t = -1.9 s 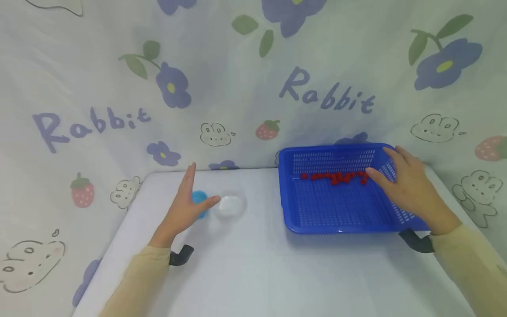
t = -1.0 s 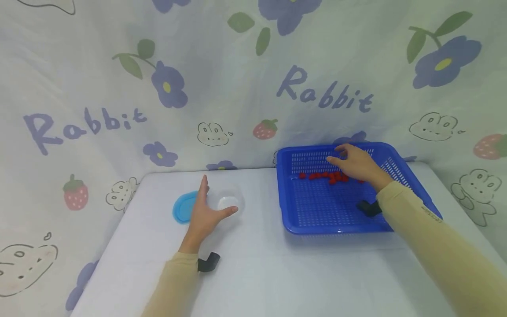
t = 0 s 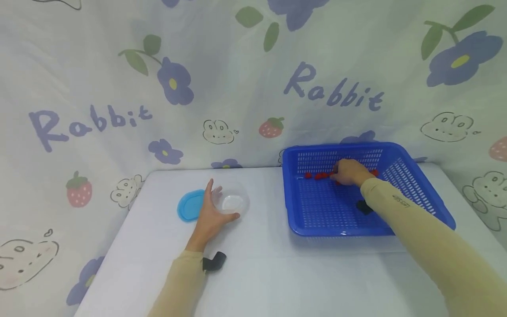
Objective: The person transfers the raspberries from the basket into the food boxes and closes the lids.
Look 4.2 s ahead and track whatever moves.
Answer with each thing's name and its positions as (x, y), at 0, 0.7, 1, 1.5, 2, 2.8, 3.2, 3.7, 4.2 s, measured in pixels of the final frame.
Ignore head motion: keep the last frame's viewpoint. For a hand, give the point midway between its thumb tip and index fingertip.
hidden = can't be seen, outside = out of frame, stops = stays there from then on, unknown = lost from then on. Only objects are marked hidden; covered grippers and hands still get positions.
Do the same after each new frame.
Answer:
red raspberry: hidden hidden hidden (326, 170) (322, 162) (293, 174) (272, 183) (243, 189) (230, 194)
right hand: (326, 174) (327, 179) (327, 179) (320, 173) (315, 166) (284, 180) (264, 187) (233, 192) (220, 196)

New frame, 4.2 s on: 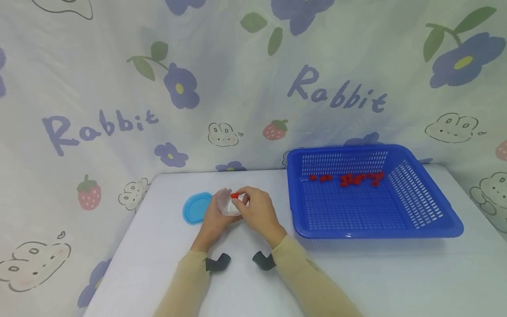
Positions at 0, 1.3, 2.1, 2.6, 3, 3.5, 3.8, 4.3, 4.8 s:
red raspberry: (234, 195) (232, 211) stops
right hand: (225, 198) (227, 203) (222, 199) (227, 190) (231, 186) (248, 174) (265, 160) (288, 149) (297, 153)

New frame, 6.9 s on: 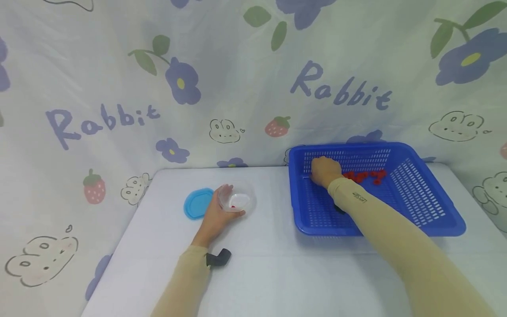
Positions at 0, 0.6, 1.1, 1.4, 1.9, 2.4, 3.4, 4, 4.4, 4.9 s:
red raspberry: hidden (315, 164) (314, 159) (313, 161) (304, 169) (279, 181) (234, 199) (234, 199) (237, 199) (240, 199)
right hand: (307, 175) (309, 170) (306, 161) (304, 164) (294, 173) (269, 185) (225, 201) (225, 201) (228, 201) (231, 201)

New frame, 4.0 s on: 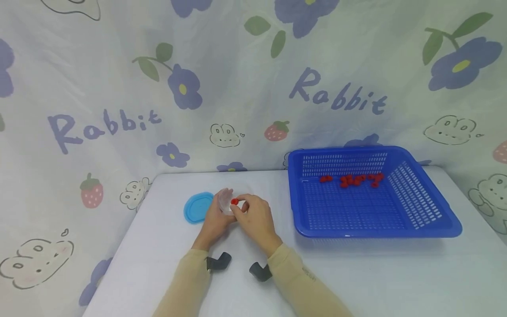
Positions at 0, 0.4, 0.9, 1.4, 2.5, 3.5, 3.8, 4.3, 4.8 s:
right hand: (226, 203) (228, 203) (231, 203) (232, 204) (227, 199) (235, 188) (246, 183) (267, 172) (283, 162)

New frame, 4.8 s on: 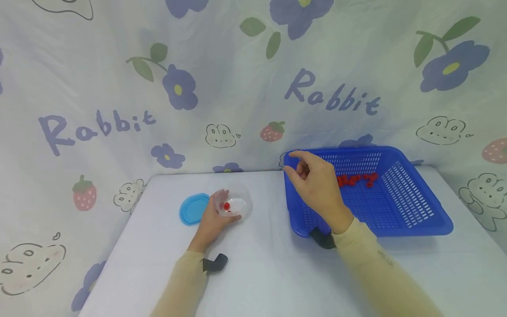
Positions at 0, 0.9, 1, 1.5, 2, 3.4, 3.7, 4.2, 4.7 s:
red raspberry: (319, 180) (319, 180) (319, 180) (319, 180) hidden (319, 179) (318, 179) (319, 172) (317, 168)
right hand: (279, 162) (295, 151) (296, 151) (301, 159) (304, 171) (315, 184) (314, 184) (311, 174) (309, 170)

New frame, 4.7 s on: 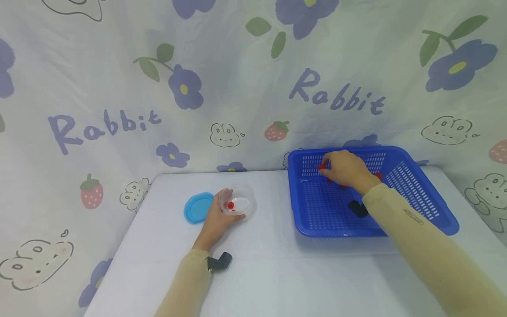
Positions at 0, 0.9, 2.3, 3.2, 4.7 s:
red raspberry: (322, 167) (303, 179) (256, 192) (241, 195) hidden
right hand: (314, 170) (293, 184) (246, 196) (232, 198) (230, 200)

